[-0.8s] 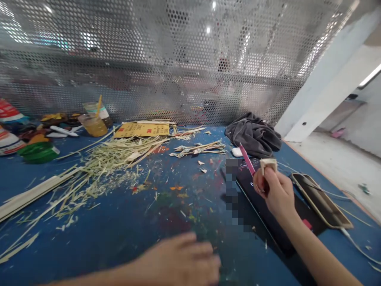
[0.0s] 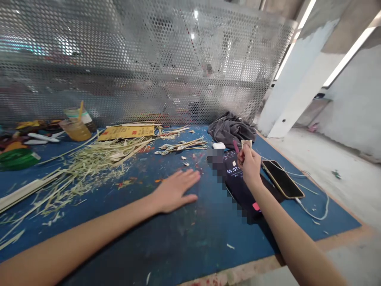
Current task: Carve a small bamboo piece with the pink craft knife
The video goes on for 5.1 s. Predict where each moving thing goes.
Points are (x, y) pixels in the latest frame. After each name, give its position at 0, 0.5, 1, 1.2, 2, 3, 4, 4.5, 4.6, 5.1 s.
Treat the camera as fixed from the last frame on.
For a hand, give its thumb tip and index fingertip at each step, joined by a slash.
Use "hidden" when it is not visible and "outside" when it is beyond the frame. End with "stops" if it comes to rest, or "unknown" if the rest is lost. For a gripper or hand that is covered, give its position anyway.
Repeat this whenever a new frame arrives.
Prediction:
small bamboo piece: (246, 145) (245, 147) (240, 149) (235, 152) (229, 152) (228, 154) (192, 181) (178, 210) (182, 204) (190, 179)
pink craft knife: (237, 149) (236, 153) (232, 155) (227, 157) (221, 155) (219, 156) (193, 168) (185, 176) (185, 174) (186, 183)
left hand: (196, 197)/(199, 177) (231, 224)/(230, 192) (168, 226)/(178, 196) outside (165, 150)/(165, 146) (164, 147)/(164, 149) (140, 164)/(142, 155) (185, 185)/(190, 181) (189, 184)/(189, 185) (181, 181)/(184, 171)
right hand: (243, 142)/(242, 157) (241, 145)/(241, 159) (236, 148)/(237, 162) (232, 151)/(234, 165) (226, 152)/(229, 167) (224, 156)/(228, 170) (193, 182)/(201, 192) (180, 210)/(182, 214) (183, 205)/(180, 209) (187, 181)/(192, 196)

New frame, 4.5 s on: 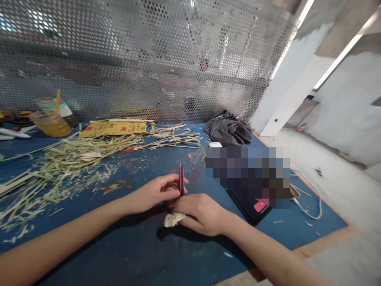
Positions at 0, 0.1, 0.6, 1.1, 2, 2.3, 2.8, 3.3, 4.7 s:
small bamboo piece: (174, 219) (178, 212) (188, 184) (176, 214) (171, 211) (172, 215) (181, 202) (184, 203) (177, 194)
pink craft knife: (182, 181) (182, 179) (183, 190) (176, 183) stops
left hand: (182, 191)/(186, 185) (186, 189)/(186, 189) (178, 187)/(181, 175) (176, 197)/(175, 204) (175, 189)/(169, 197) (178, 191)/(175, 201) (187, 208)/(191, 204) (183, 207)/(194, 201) (178, 190)/(179, 191)
right hand: (177, 220)/(178, 223) (180, 214)/(176, 218) (184, 187)/(190, 203) (169, 222)/(178, 238) (174, 222)/(171, 237) (174, 225)/(175, 249) (183, 210)/(185, 226) (185, 211)/(197, 221) (183, 194)/(187, 204)

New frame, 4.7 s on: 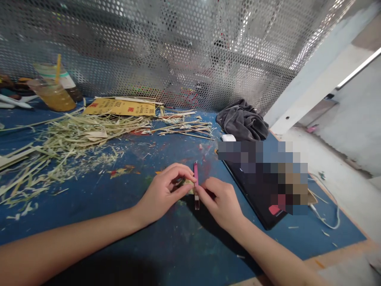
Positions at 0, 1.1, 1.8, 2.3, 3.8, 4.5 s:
small bamboo piece: (190, 187) (190, 171) (156, 194) (176, 180) (168, 184) (169, 184)
pink craft knife: (196, 184) (196, 184) (203, 173) (195, 169) (174, 189) (170, 190)
left hand: (193, 183)/(193, 184) (192, 177)/(195, 167) (166, 185)/(177, 184) (177, 177)/(183, 172) (172, 181)/(176, 179) (177, 178)/(179, 175)
right hand: (197, 188)/(199, 198) (198, 182)/(202, 183) (210, 177)/(210, 180) (203, 181)/(197, 177) (194, 191)/(177, 184) (191, 191)/(176, 185)

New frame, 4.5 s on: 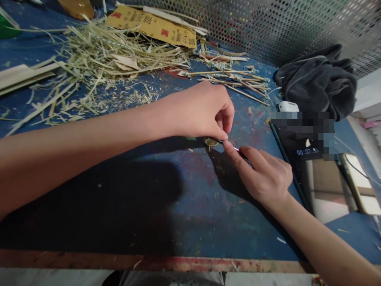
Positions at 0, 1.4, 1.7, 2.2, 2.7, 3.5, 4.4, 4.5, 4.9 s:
pink craft knife: (237, 151) (224, 154) (218, 166) (239, 151) (240, 149) (241, 147) (244, 149) (245, 149) (236, 152)
left hand: (224, 137)/(225, 135) (221, 135)/(225, 136) (222, 136)/(224, 135) (222, 129)/(219, 139) (214, 140)/(211, 144) (215, 140)/(213, 143) stops
right hand: (238, 158)/(220, 145) (230, 162)/(215, 149) (234, 169)/(213, 162) (244, 157)/(226, 147) (243, 154)/(225, 145) (243, 155)/(231, 142) (247, 155)/(232, 145) (247, 155)/(232, 144) (243, 156)/(227, 148)

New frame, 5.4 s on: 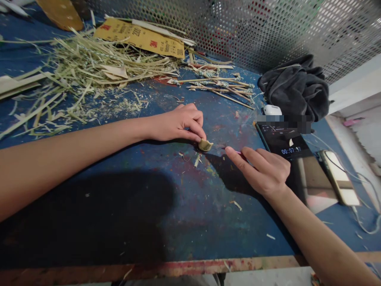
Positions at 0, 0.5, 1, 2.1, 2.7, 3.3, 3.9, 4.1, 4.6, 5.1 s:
pink craft knife: (236, 152) (234, 151) (231, 149) (225, 152) (223, 151) (227, 151) (232, 151) (231, 149) (229, 148) (229, 152)
right hand: (236, 156)/(225, 149) (237, 157)/(225, 149) (237, 155)/(225, 148) (232, 158)/(217, 152) (230, 157)/(215, 151) (232, 158)/(218, 149) (235, 155)/(223, 147) (233, 153)/(221, 145) (232, 154)/(220, 145) (231, 158)/(218, 151)

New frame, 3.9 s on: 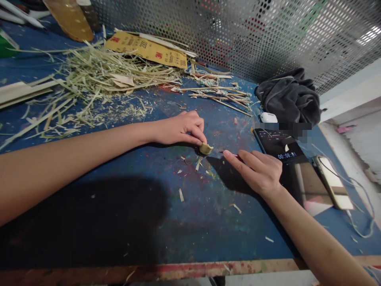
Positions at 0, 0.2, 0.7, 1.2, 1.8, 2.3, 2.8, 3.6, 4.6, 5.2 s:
small bamboo piece: (205, 149) (206, 149) (205, 149) (205, 150) (204, 126) (229, 142) (288, 132) (262, 136) (243, 163) (236, 166)
pink craft knife: (232, 155) (231, 154) (229, 152) (229, 156) (252, 140) (265, 143) (278, 146) stops
left hand: (207, 145)/(204, 149) (205, 145)/(205, 150) (208, 144)/(205, 150) (208, 144)/(204, 151) (205, 122)/(203, 127) (229, 131)/(222, 135) (216, 230)/(239, 192) (242, 139)/(229, 143) (249, 165)/(234, 180) (239, 166)/(223, 174)
right hand: (235, 159)/(224, 151) (233, 157)/(222, 150) (232, 158)/(221, 150) (231, 162)/(219, 155) (255, 155)/(254, 143) (237, 159)/(241, 131) (287, 128)/(272, 139) (256, 151)/(257, 128) (255, 166)/(247, 154) (247, 175)/(236, 161)

